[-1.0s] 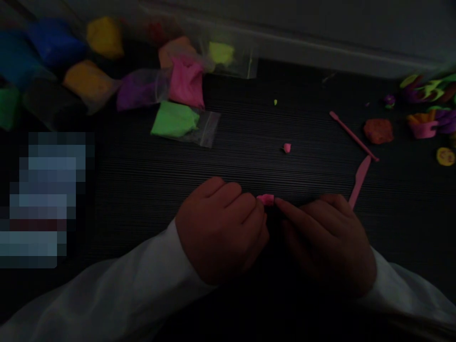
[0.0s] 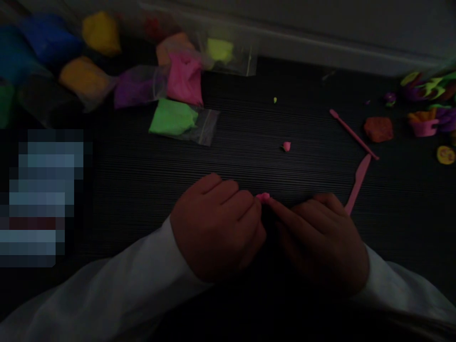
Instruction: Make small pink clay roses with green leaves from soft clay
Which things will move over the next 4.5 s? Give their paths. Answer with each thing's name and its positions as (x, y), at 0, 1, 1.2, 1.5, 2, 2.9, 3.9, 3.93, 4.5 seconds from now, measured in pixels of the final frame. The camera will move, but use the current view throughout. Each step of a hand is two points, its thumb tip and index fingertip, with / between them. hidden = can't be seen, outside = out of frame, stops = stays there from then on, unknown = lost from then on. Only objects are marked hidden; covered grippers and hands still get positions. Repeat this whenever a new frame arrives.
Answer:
pink clay rose: (263, 198) (251, 201) (248, 202) (247, 203) (289, 208) (284, 218) (277, 198) (277, 198) (260, 162)
left hand: (261, 217)/(257, 208) (248, 192)/(246, 181) (234, 169)/(242, 163) (223, 155)/(238, 154) (256, 198)/(271, 181) (276, 229)/(281, 206) (273, 213)/(284, 196) (274, 214)/(284, 196) (263, 174)/(265, 156)
right hand: (280, 231)/(266, 201) (262, 239)/(244, 213) (268, 225)/(265, 206) (247, 218)/(253, 202) (295, 220)/(279, 204) (283, 232)/(286, 213) (283, 206)/(286, 200) (282, 207)/(286, 200) (294, 155)/(298, 149)

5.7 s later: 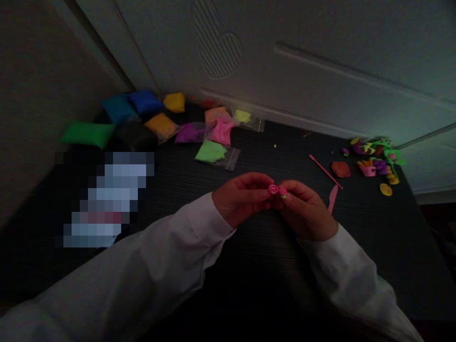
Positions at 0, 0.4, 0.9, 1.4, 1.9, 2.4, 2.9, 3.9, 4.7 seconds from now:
pink clay rose with green leaf: (282, 192) (281, 193) (282, 190) (285, 188) (292, 174) (283, 178) stops
left hand: (272, 195)/(271, 183) (272, 197)/(271, 184) (270, 192)/(269, 183) (269, 192)/(267, 180) (266, 183)/(269, 179) (268, 188)/(268, 180) (270, 190)/(270, 185) (274, 195)/(278, 188) (271, 195)/(278, 184)
right hand: (282, 197)/(282, 190) (281, 197)/(280, 189) (283, 197)/(283, 189) (284, 194)/(287, 186) (294, 180)/(294, 174) (287, 182)/(286, 178) (293, 190)/(290, 174) (280, 203)/(280, 189) (279, 195)/(279, 186)

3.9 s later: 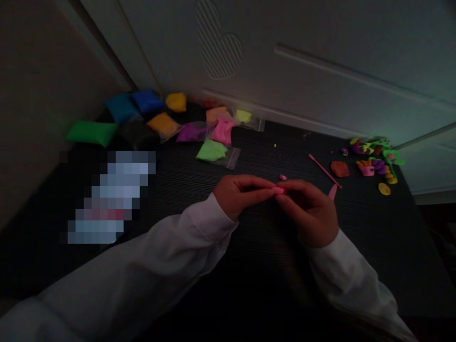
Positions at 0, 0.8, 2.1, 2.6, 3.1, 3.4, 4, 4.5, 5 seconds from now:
pink clay rose: (279, 191) (277, 188) (277, 188) (275, 189) (274, 189) (272, 184) (277, 194) stops
left hand: (274, 193)/(278, 187) (270, 194)/(277, 182) (270, 192)/(272, 188) (272, 189)/(274, 186) (272, 191)/(271, 185) (268, 186)/(270, 177) (273, 195)/(275, 186) (273, 193)/(274, 183) (271, 192)/(272, 189)
right hand: (279, 201)/(279, 187) (279, 193)/(278, 184) (277, 193)/(278, 184) (275, 198)/(276, 182) (275, 200)/(275, 181) (277, 200)/(282, 177) (279, 203)/(280, 192) (279, 202)/(277, 190) (279, 203)/(275, 190)

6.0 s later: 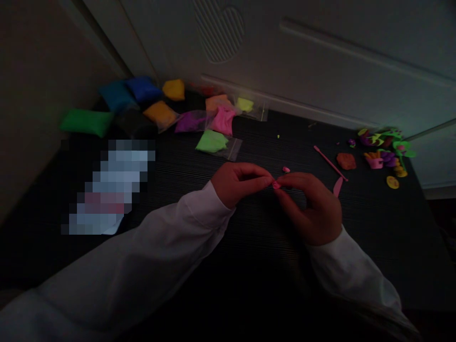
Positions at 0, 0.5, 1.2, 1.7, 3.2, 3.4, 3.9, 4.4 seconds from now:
left hand: (273, 182)/(275, 183) (271, 181)/(273, 184) (275, 188)/(276, 184) (274, 186)/(277, 182) (277, 190)/(277, 184) stops
right hand: (282, 196)/(277, 184) (281, 198)/(277, 186) (281, 198)/(281, 185) (281, 196)/(282, 184) (286, 198)/(282, 191) stops

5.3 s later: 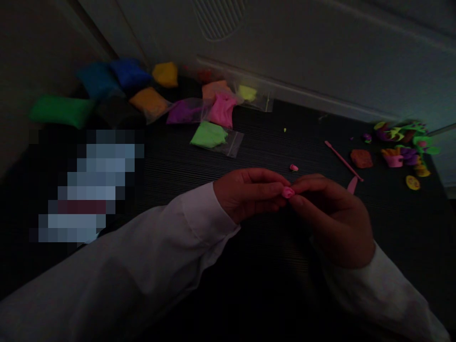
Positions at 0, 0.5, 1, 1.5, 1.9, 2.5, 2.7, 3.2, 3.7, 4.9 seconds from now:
pink clay rose: (288, 192) (287, 195) (287, 199) (288, 191) (290, 193) (291, 193) (291, 193) (291, 195) (291, 197) (278, 172)
left hand: (285, 189)/(289, 184) (287, 190)/(287, 188) (287, 196)/(288, 191) (284, 188)/(285, 183) (286, 193)/(286, 187) (286, 194)/(291, 186) (285, 194)/(290, 187) (286, 196)/(290, 188) (287, 196)/(288, 187) (276, 170)/(278, 167)
right hand: (292, 202)/(290, 192) (292, 203)/(292, 191) (293, 202)/(291, 196) (295, 214)/(300, 195) (296, 209)/(298, 199) (298, 210)/(297, 202) (298, 210)/(297, 202) (298, 209)/(299, 200) (303, 203)/(298, 195) (298, 174)/(296, 166)

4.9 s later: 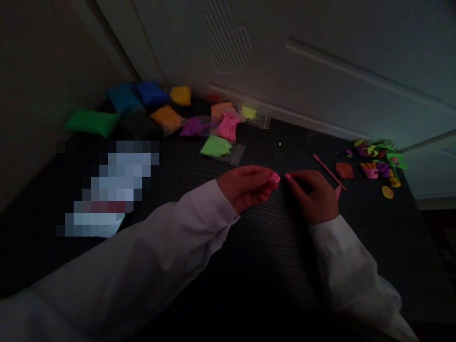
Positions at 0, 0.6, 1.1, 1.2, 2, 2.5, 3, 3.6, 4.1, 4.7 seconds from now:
pink clay rose: (274, 179) (279, 189) (281, 200) (281, 200) (265, 188) hidden hidden hidden hidden hidden
pink clay rose with green leaf: (288, 176) (292, 195) (293, 202) (293, 202) (294, 191) (281, 191) (279, 192) (279, 194) (278, 196) (282, 197)
left hand: (272, 177)/(274, 175) (275, 194)/(279, 183) (278, 204)/(283, 192) (278, 204)/(282, 193) (266, 189)/(269, 181) (274, 191)/(278, 188) (276, 190)/(278, 191) (276, 192)/(277, 188) (276, 192)/(276, 190) (279, 199)/(279, 192)
right hand: (290, 181)/(289, 175) (291, 205)/(293, 193) (292, 210)/(294, 199) (291, 210)/(292, 199) (293, 198)/(294, 187) (284, 199)/(281, 188) (282, 202)/(279, 191) (282, 203)/(280, 192) (281, 205)/(276, 194) (284, 204)/(280, 195)

